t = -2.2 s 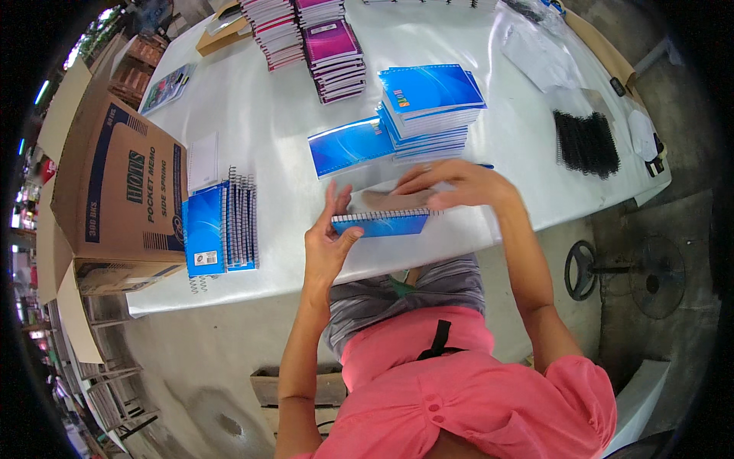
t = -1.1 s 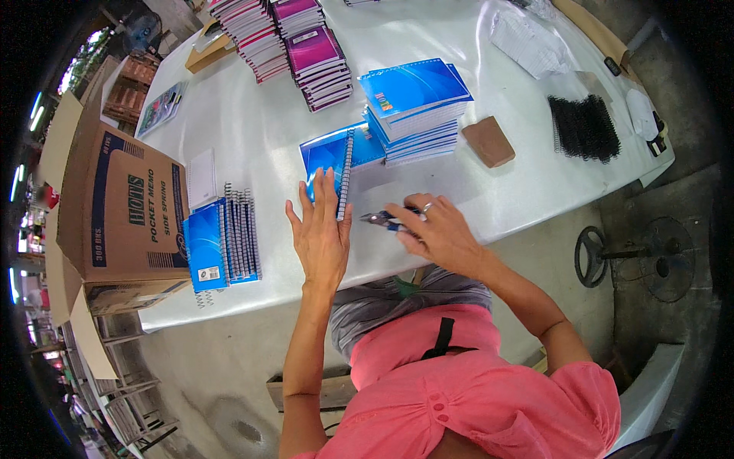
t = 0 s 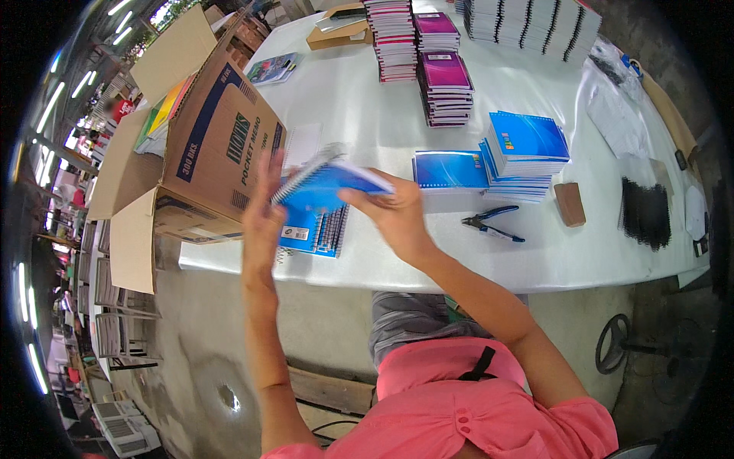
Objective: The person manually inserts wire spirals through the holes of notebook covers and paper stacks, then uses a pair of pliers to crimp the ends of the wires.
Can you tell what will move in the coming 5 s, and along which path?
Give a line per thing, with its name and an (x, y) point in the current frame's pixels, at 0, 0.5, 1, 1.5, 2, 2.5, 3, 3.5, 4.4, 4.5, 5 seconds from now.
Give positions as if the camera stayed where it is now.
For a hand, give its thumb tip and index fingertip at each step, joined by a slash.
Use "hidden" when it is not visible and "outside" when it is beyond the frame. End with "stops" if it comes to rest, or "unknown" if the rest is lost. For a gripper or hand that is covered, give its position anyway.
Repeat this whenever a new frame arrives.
blue pocket notebook: (330, 186) (304, 206) (296, 208) stops
blue pocket notebook: (450, 170) (450, 170) (449, 173) (452, 209) (443, 252) (441, 258) (438, 257) (437, 258) (435, 257) (435, 257) (433, 275)
black wire spiral: hidden hidden hidden hidden hidden hidden hidden hidden (511, 254) (516, 255) (505, 301)
left hand: (276, 202)/(272, 158) (280, 188)/(284, 180) (309, 193)/(291, 151) (442, 242)/(444, 196) (460, 255)/(458, 204) (464, 255)/(479, 223) (462, 256)/(475, 223) (467, 256)/(473, 220) (470, 257)/(478, 221) (473, 259)/(483, 223) (468, 293)/(491, 267)
right hand: (342, 214)/(331, 178) (339, 233)/(330, 191) (442, 201)/(432, 171) (472, 212)/(478, 189) (459, 261)/(461, 251) (614, 197)/(618, 197) (624, 195)/(627, 193) (570, 209)/(566, 197) (488, 266)/(488, 253) (488, 260)/(490, 247) (568, 221)/(565, 202)

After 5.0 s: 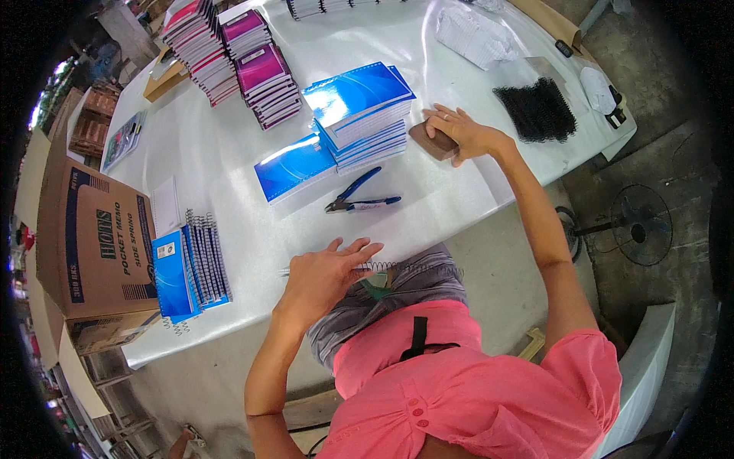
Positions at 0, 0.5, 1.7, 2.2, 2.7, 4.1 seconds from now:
blue pocket notebook: (330, 271) (319, 264) (322, 250) (324, 243) (330, 240) (285, 185)
brown rubber pad: (435, 139) (371, 236) (328, 231) (325, 225) (318, 219) (472, 136)
black wire spiral: (407, 267) (395, 243) (362, 239) (353, 234) (345, 231) (304, 180)
left hand: (365, 277)/(376, 241) (351, 265)/(333, 200) (328, 257)/(299, 197) (328, 250)/(259, 205) (322, 247)/(271, 203) (309, 209)/(290, 180)
right hand: (449, 155)/(437, 138) (386, 242)/(365, 233) (355, 231)/(325, 224) (334, 236)/(315, 227) (333, 226)/(315, 218) (361, 204)/(353, 174)

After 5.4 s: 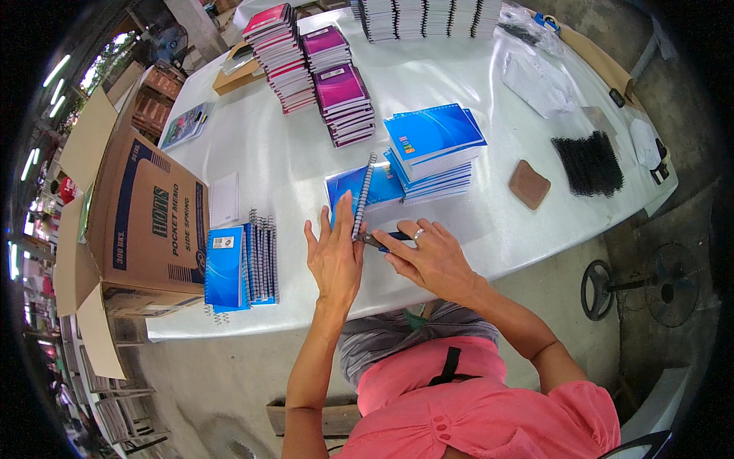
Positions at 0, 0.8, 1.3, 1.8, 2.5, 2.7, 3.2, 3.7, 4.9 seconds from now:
blue pocket notebook: (346, 202) (215, 227) (221, 269) stops
blue pocket notebook: (378, 184) (378, 184) (378, 184) (363, 188) (398, 277) (378, 249) (370, 252) (370, 261) (366, 261)
blue-handled pliers: (388, 239) (422, 217) (475, 207) (480, 202) (488, 201) stops
black wire spiral: (364, 197) (228, 220) (237, 262) stops
left hand: (359, 235)/(347, 194) (238, 260)/(215, 230) (330, 265)/(303, 213) (374, 211)/(376, 182) (370, 295)/(375, 248) (363, 276)/(311, 220) (391, 251)/(392, 215) (389, 259)/(400, 229) (383, 255)/(383, 220)
right hand: (389, 258)/(377, 233) (428, 232)/(416, 213) (478, 217)/(473, 196) (479, 211)/(478, 192) (428, 269)/(424, 256) (412, 248)/(423, 239) (412, 248)/(407, 236) (559, 153)/(563, 148) (530, 153)/(522, 149)

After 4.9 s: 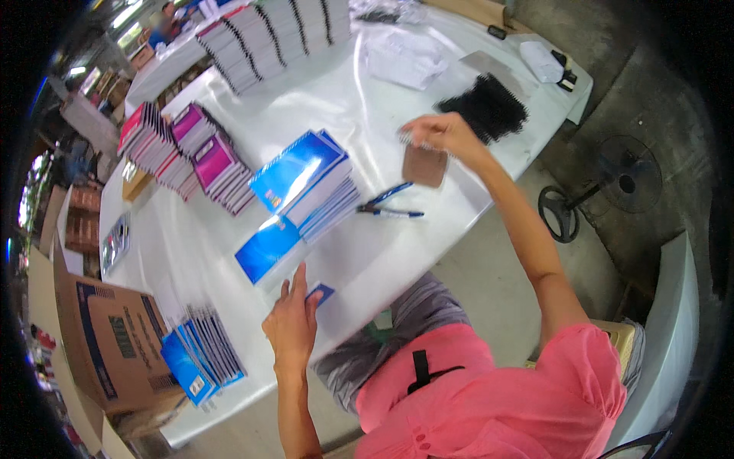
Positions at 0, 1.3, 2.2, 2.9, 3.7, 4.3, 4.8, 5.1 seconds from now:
blue pocket notebook: (310, 302) (310, 302) (307, 320) (311, 323) (291, 326) (293, 323) (302, 316) (310, 309)
brown rubber pad: (424, 164) (424, 164) (427, 162) (371, 249) (348, 255) (335, 294) (330, 293) (325, 285)
black wire spiral: hidden (366, 259) (366, 283) (373, 288) (357, 314) (360, 299) (361, 297) (349, 287)
left hand: (315, 294)/(301, 264) (332, 286)/(321, 254) (347, 315)/(342, 275) (336, 320)/(318, 279) (324, 332)/(313, 303) (324, 324)/(300, 279) (324, 319)/(292, 269) (323, 315)/(289, 266)
right hand: (417, 135)/(409, 134) (341, 279)/(334, 268) (436, 188)/(434, 161) (382, 259)/(357, 239) (356, 275)/(332, 261) (348, 296)/(324, 289) (343, 294)/(321, 287) (337, 289)/(318, 281)

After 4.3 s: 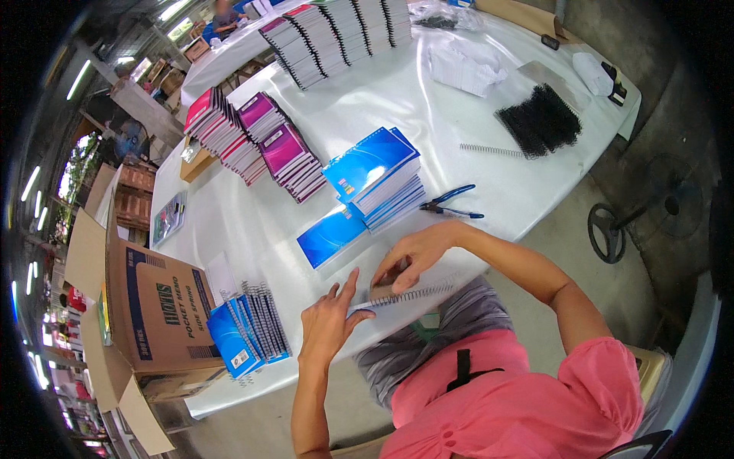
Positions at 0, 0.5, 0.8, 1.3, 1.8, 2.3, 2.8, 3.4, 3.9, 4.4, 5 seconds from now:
blue pocket notebook: (344, 312) (353, 306) (362, 300) (360, 300) (362, 294) (362, 294) (359, 294) (355, 289) (366, 288) (373, 280) (378, 282)
brown rubber pad: (389, 286) (384, 285) (380, 277) (376, 276) (373, 270) (374, 271) (369, 274) (368, 272) (367, 275) (362, 267) (458, 181)
black wire spiral: (409, 295) (412, 293) (400, 282) (405, 284) (393, 272) (394, 279) (386, 282) (379, 282) (382, 284) (380, 276) (381, 273)
left hand: (373, 317)/(354, 272) (373, 311)/(347, 261) (373, 308)/(344, 259) (372, 307)/(342, 258) (372, 300)/(340, 258) (374, 303)/(342, 256) (364, 303)/(336, 255) (358, 299)/(325, 249) (366, 294)/(324, 260) (363, 288)/(326, 257) (357, 288)/(349, 261)
right hand: (400, 289)/(377, 283) (396, 287)/(374, 280) (391, 282)/(371, 274) (389, 282)/(369, 276) (382, 274)/(364, 270) (383, 281)/(365, 275) (374, 280)/(359, 275) (371, 274)/(357, 266) (373, 279)/(359, 275) (367, 272)/(353, 268) (467, 199)/(450, 175)

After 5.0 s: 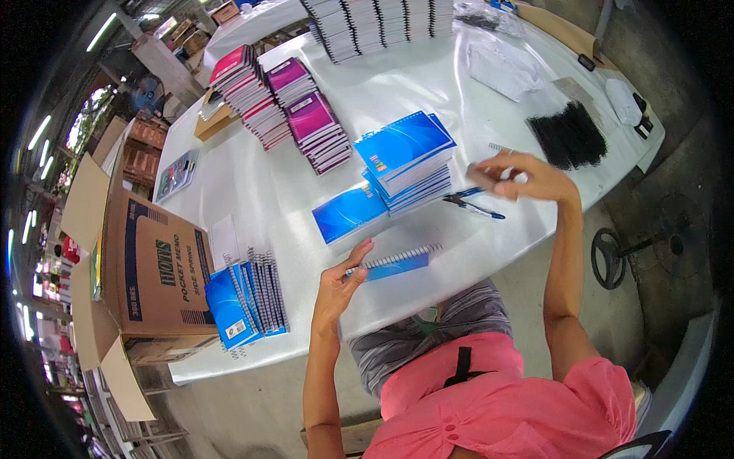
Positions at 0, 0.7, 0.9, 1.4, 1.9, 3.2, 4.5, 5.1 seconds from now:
blue pocket notebook: (389, 267) (337, 225) (341, 225) (337, 226) (254, 259) (228, 302) stops
blue pocket notebook: (350, 212) (350, 212) (350, 212) (350, 212) (350, 212) (350, 212) (311, 228) (360, 297)
blue-handled pliers: (470, 202) (460, 204) (417, 257) (378, 261) (405, 237) (408, 231) stops
brown rubber pad: (486, 178) (515, 133) stops
black wire spiral: (393, 258) (349, 226) (358, 228) (353, 224) (264, 254) (216, 314) stops
left hand: (368, 270)/(362, 242) (347, 246)/(330, 216) (358, 253)/(339, 222) (351, 255)/(335, 222) (275, 295)/(243, 261) (216, 305)/(191, 283) (385, 267)/(331, 245) (366, 303)/(357, 264)
right hand: (493, 197)/(478, 171) (455, 221)/(454, 197) (420, 265)/(413, 240) (382, 275)/(371, 252) (389, 253)/(378, 224) (315, 254)/(302, 238) (337, 206)/(336, 200) (395, 281)/(391, 270)

